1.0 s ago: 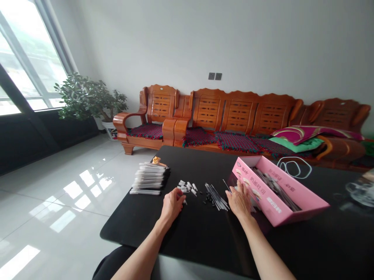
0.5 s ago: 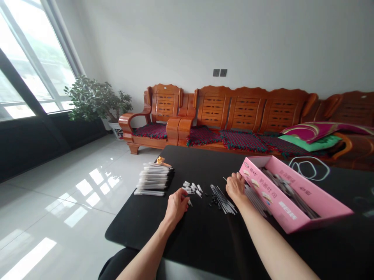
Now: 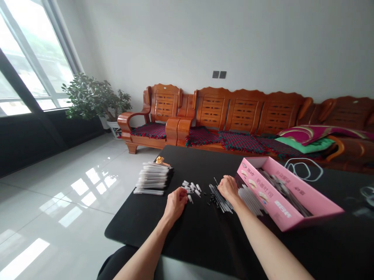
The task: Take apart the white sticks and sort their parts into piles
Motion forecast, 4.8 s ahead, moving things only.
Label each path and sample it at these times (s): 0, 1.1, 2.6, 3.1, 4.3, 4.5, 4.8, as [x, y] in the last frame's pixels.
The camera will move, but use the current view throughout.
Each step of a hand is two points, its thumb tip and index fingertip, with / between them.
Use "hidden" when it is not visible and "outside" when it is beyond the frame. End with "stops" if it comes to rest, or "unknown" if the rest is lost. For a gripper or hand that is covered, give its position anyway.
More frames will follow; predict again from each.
translucent white pen: [148, 192] [148, 192] [192, 196] [190, 196] [191, 196] [189, 196] [184, 192]
left hand: [186, 198]/[188, 194] [156, 193]/[160, 191] [193, 193]/[195, 195] [192, 192]/[194, 195] [193, 192]/[195, 195] [190, 191]/[192, 193] [186, 188]/[186, 191]
right hand: [222, 185]/[220, 186] [236, 195]/[240, 203] [211, 203]/[204, 217] [208, 205]/[204, 215] [208, 206]/[204, 215] [206, 209]/[206, 216] [229, 199]/[229, 205]

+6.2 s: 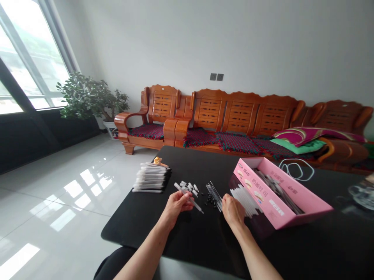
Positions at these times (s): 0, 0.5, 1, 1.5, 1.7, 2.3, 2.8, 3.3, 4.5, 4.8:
translucent white pen: [188, 198] [189, 197] [174, 187] [199, 206] [199, 205] [199, 212] [204, 217] [200, 213] [239, 200] hidden
left hand: [190, 193]/[192, 195] [190, 194]/[192, 195] [177, 185]/[177, 187] [198, 200]/[198, 201] [194, 196]/[196, 192] [192, 194]/[195, 195] [193, 195]/[195, 196] [177, 183]/[178, 182] [178, 194]/[179, 192] [157, 193]/[159, 191]
right hand: [224, 197]/[224, 202] [205, 206]/[199, 215] [224, 198]/[222, 201] [207, 199]/[202, 206] [204, 207]/[199, 216] [202, 207]/[195, 217] [203, 208]/[192, 217] [203, 214]/[201, 221] [232, 197]/[234, 198] [226, 196]/[228, 202]

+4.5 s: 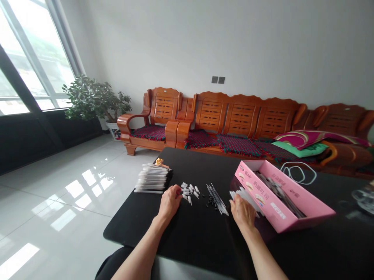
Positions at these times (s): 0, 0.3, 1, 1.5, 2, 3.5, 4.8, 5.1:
translucent white pen: [149, 192] [149, 191] [184, 201] [194, 195] [189, 197] [186, 196] [184, 195] [170, 187]
thin pen refill: hidden hidden hidden hidden hidden hidden [203, 209] [222, 203]
left hand: [179, 195]/[180, 193] [158, 194]/[160, 192] [194, 205]/[198, 207] [191, 193]/[193, 196] [190, 193]/[192, 195] [187, 191]/[188, 194] [184, 190]/[185, 192] [171, 184]/[172, 185]
right hand: [233, 200]/[235, 200] [227, 198]/[229, 204] [203, 207]/[199, 217] [208, 205]/[202, 213] [205, 206]/[201, 217] [203, 210]/[203, 214] [207, 209]/[205, 216] [228, 205]/[226, 212]

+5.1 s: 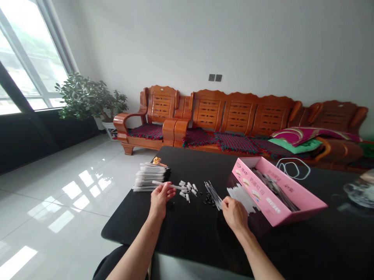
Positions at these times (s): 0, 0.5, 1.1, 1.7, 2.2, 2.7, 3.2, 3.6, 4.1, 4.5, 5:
translucent white pen: [167, 185] [197, 202] [200, 211] [201, 206] [205, 209] [237, 200] hidden hidden hidden hidden hidden
translucent white pen: hidden hidden hidden hidden hidden hidden hidden [148, 190] [147, 190] [148, 198] [156, 205]
translucent white pen: hidden hidden hidden hidden hidden hidden hidden hidden hidden [145, 192] [142, 201]
left hand: [169, 182]/[169, 183] [196, 198]/[197, 198] [193, 194]/[198, 196] [191, 191]/[194, 194] [179, 184]/[181, 186] [183, 188]/[183, 188] [184, 191]/[181, 192] [182, 194]/[179, 190] [159, 192]/[160, 190] [162, 196]/[164, 197] [172, 200]/[173, 201]
right hand: [225, 201]/[223, 209] [209, 200]/[204, 208] [202, 206]/[196, 216] [199, 205]/[198, 212] [202, 208]/[201, 218] [233, 197]/[232, 196] [228, 196]/[228, 197] [224, 197]/[224, 201] [223, 197]/[223, 201] [218, 199]/[217, 204] [199, 211]/[199, 219]

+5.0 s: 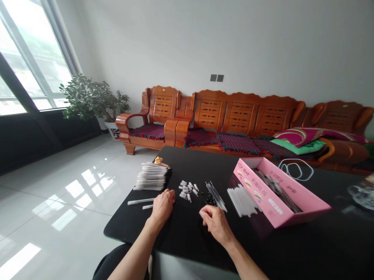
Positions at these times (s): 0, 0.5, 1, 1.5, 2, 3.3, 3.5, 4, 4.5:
translucent white pen: [158, 205] [188, 197] [187, 195] [187, 194] [186, 194] [180, 192] [180, 192] [166, 183] [186, 193]
thin pen refill: hidden hidden hidden hidden hidden hidden hidden [210, 203] [215, 196]
left hand: [173, 200]/[175, 201] [196, 205]/[200, 207] [189, 192]/[192, 196] [189, 191]/[191, 196] [188, 191]/[191, 195] [183, 188]/[183, 192] [183, 188]/[184, 192] [170, 180]/[172, 182] [189, 192]/[191, 192]
right hand: [201, 211]/[201, 219] [203, 203]/[198, 213] [202, 204]/[197, 215] [203, 203]/[199, 214] [199, 206]/[199, 211] [206, 204]/[206, 203] [206, 201]/[205, 201] [214, 204]/[214, 211] [218, 199]/[216, 203]

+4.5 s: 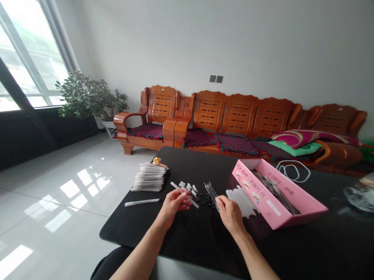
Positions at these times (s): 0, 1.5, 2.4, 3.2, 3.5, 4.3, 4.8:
translucent white pen: [185, 194] [235, 203] hidden hidden hidden hidden hidden
translucent white pen: [142, 201] [142, 201] [141, 203] [183, 202] [190, 193] [185, 197] [185, 197]
left hand: [188, 194]/[190, 194] [178, 194]/[177, 194] [163, 197]/[165, 193] [194, 207]/[199, 209] [189, 195]/[190, 198] stops
right hand: [217, 200]/[215, 204] [227, 202]/[226, 203] [227, 200]/[227, 201] [201, 204]/[197, 218] [204, 203]/[200, 213] [199, 207]/[198, 215] [200, 206]/[197, 215]

